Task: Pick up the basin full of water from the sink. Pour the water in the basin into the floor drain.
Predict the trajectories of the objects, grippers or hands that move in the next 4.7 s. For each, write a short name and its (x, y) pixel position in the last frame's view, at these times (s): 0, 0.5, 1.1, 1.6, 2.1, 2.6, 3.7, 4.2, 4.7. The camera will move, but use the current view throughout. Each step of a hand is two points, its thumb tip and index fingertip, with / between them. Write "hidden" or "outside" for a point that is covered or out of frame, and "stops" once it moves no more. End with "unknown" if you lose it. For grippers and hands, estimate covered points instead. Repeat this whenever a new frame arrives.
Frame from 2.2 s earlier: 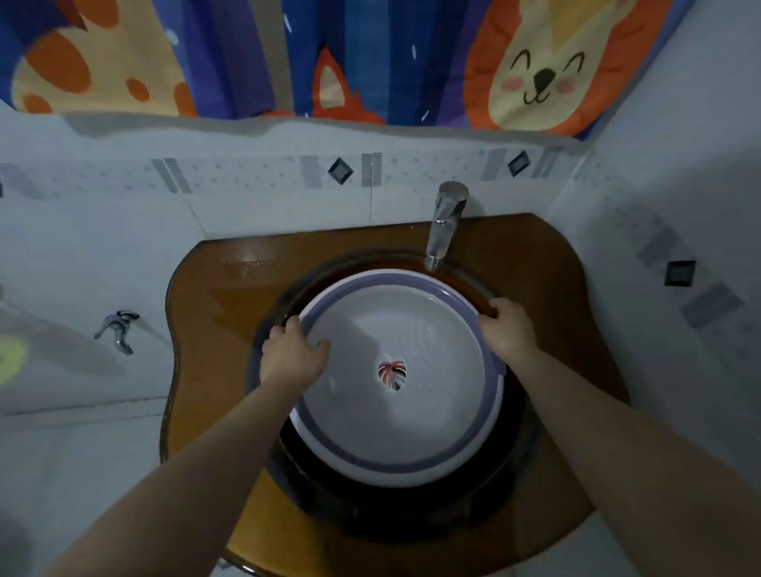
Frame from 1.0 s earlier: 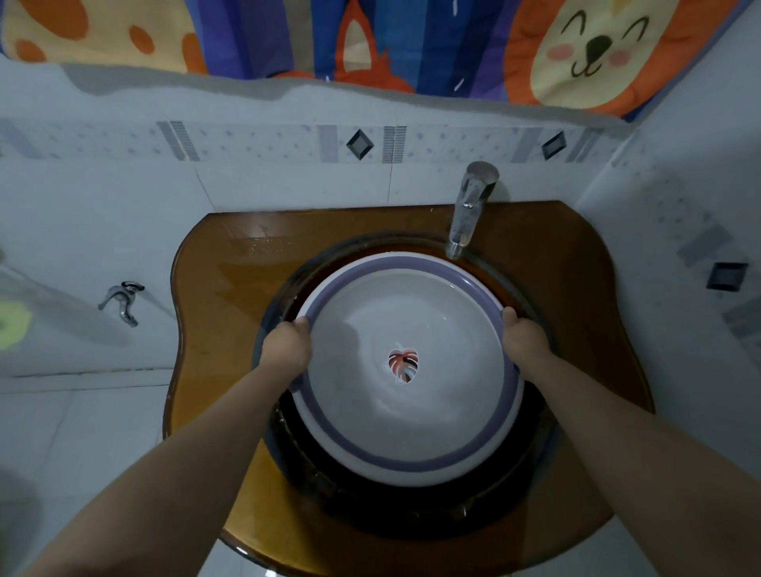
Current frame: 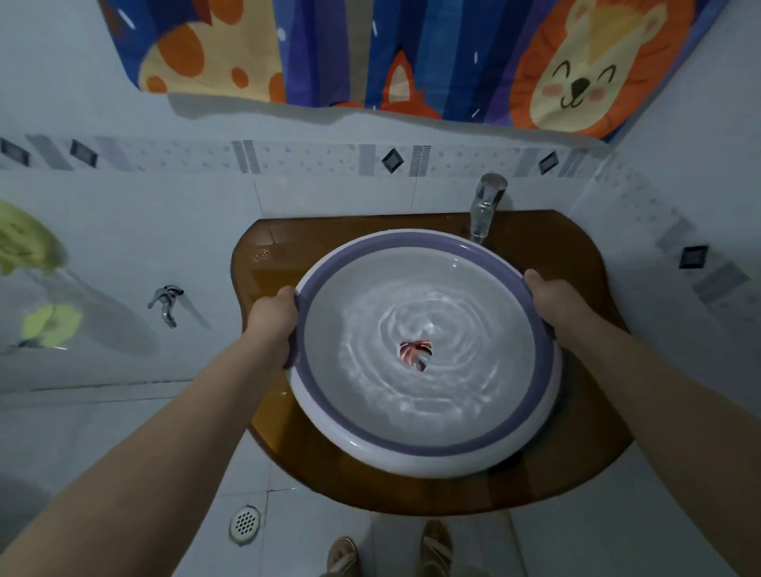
white plastic basin with purple rim: (422, 350) (343, 351) (160, 446) outside outside outside (173, 527) (188, 509) (191, 506)
left hand: (285, 289)/(306, 310) (167, 321)/(188, 337) outside outside outside outside outside (101, 573)/(127, 569) (106, 566)/(130, 563)
right hand: (528, 272)/(526, 301) (437, 242)/(431, 267) (212, 279)/(219, 307) (53, 392)/(89, 411) outside (60, 457)/(66, 473) (180, 449)/(190, 457) (202, 433)/(211, 443) (207, 430)/(216, 440)

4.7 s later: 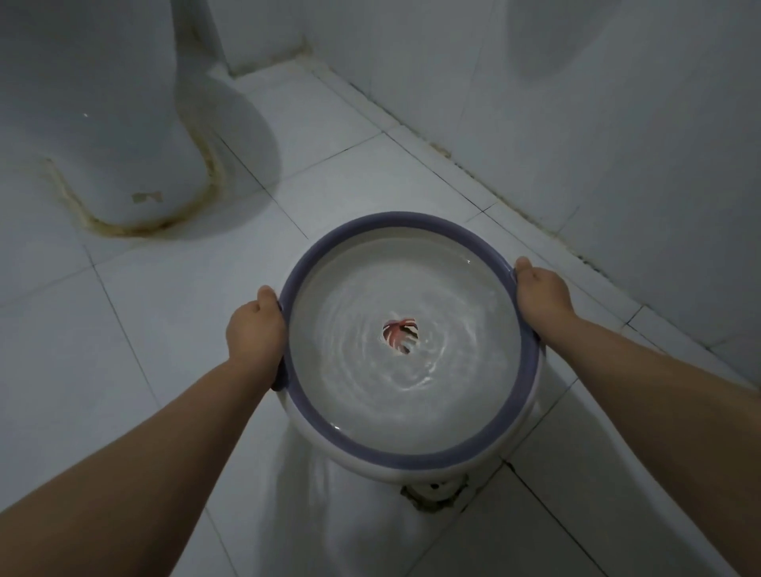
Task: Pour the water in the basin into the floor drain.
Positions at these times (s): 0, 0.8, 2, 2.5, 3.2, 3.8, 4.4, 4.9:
white plastic basin with purple rim: (407, 343) (409, 346) (411, 342) (409, 337) (412, 329) stops
left hand: (256, 289)/(281, 322) (265, 293)/(288, 322) (272, 291)/(294, 319) (271, 288)/(293, 316) stops

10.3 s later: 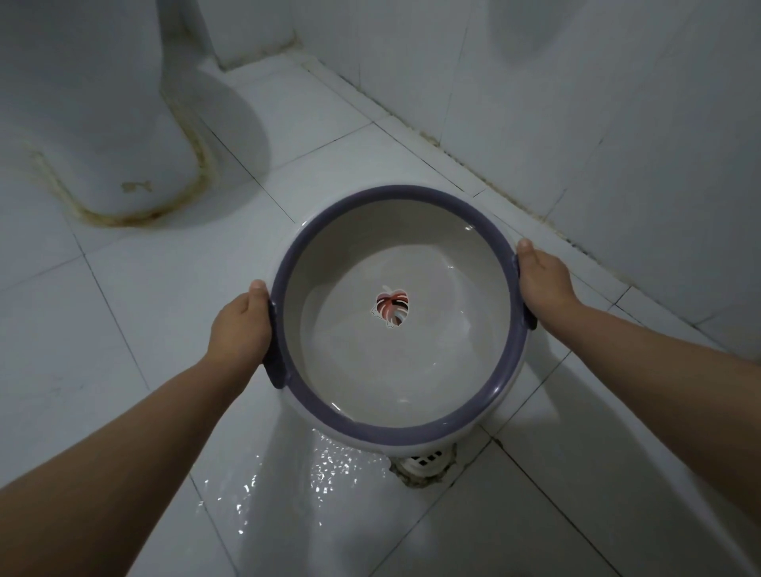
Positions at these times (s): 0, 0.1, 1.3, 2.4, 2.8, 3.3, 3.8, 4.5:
left hand: (251, 277)/(277, 308) (251, 277)/(275, 308) (246, 285)/(274, 319) (242, 292)/(272, 324) (241, 291)/(270, 320) (241, 291)/(273, 326) (244, 291)/(272, 323) (243, 298)/(275, 333)

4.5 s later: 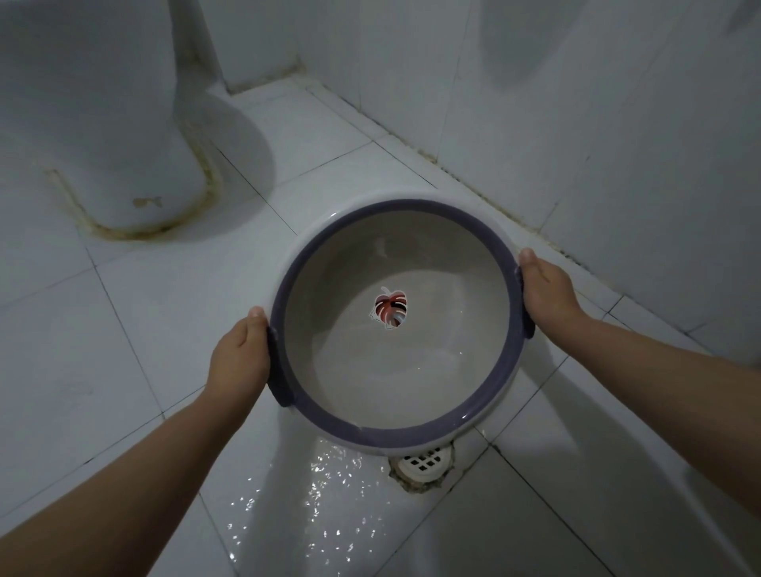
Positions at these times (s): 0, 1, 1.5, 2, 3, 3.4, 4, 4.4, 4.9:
white plastic basin with purple rim: (396, 321) (394, 327) (394, 327) (395, 327) (403, 334) (404, 337) (405, 341) (406, 342) (415, 336)
left hand: (249, 304)/(279, 338) (242, 324)/(266, 354) (253, 339)/(266, 355) (255, 343)/(267, 356) (263, 349)/(268, 364) (264, 358)/(260, 371) (263, 364)/(269, 383) (258, 365)/(264, 384) (257, 366)/(261, 375)
right hand: (527, 248)/(512, 282) (526, 248)/(512, 284) (526, 251)/(513, 283) (522, 260)/(521, 284) (531, 282)/(526, 300) (538, 293)/(540, 313) (543, 304)/(546, 314) (545, 305)/(543, 313) (563, 310)/(555, 314)

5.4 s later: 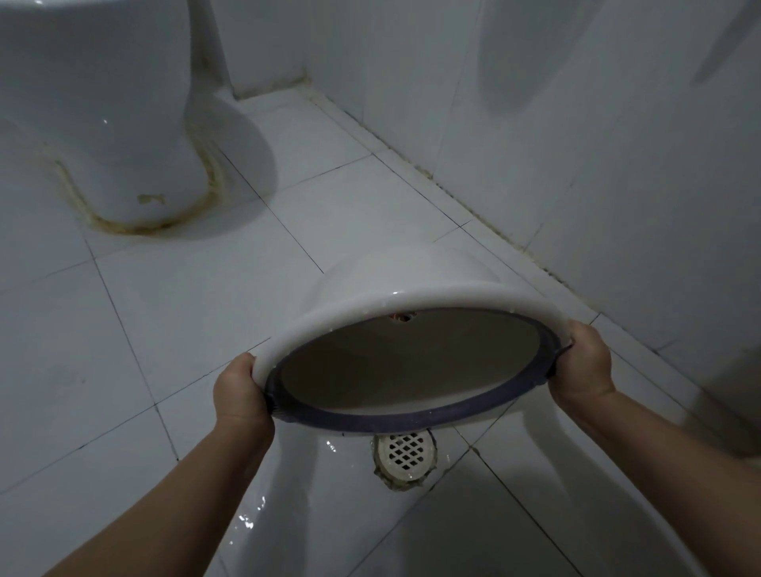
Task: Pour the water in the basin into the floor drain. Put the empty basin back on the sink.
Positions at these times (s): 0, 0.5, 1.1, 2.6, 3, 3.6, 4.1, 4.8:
white plastic basin with purple rim: (410, 338) (408, 338) (407, 336) (323, 309) (288, 205) hidden hidden hidden
left hand: (259, 363)/(264, 368) (252, 359)/(255, 363) (253, 358)/(259, 363) (186, 252)/(193, 270) (110, 123)/(128, 150) unknown
right hand: (548, 334)/(542, 344) (549, 335)/(547, 354) (549, 328)/(541, 341) (426, 238)/(423, 256) (412, 129)/(411, 146) unknown

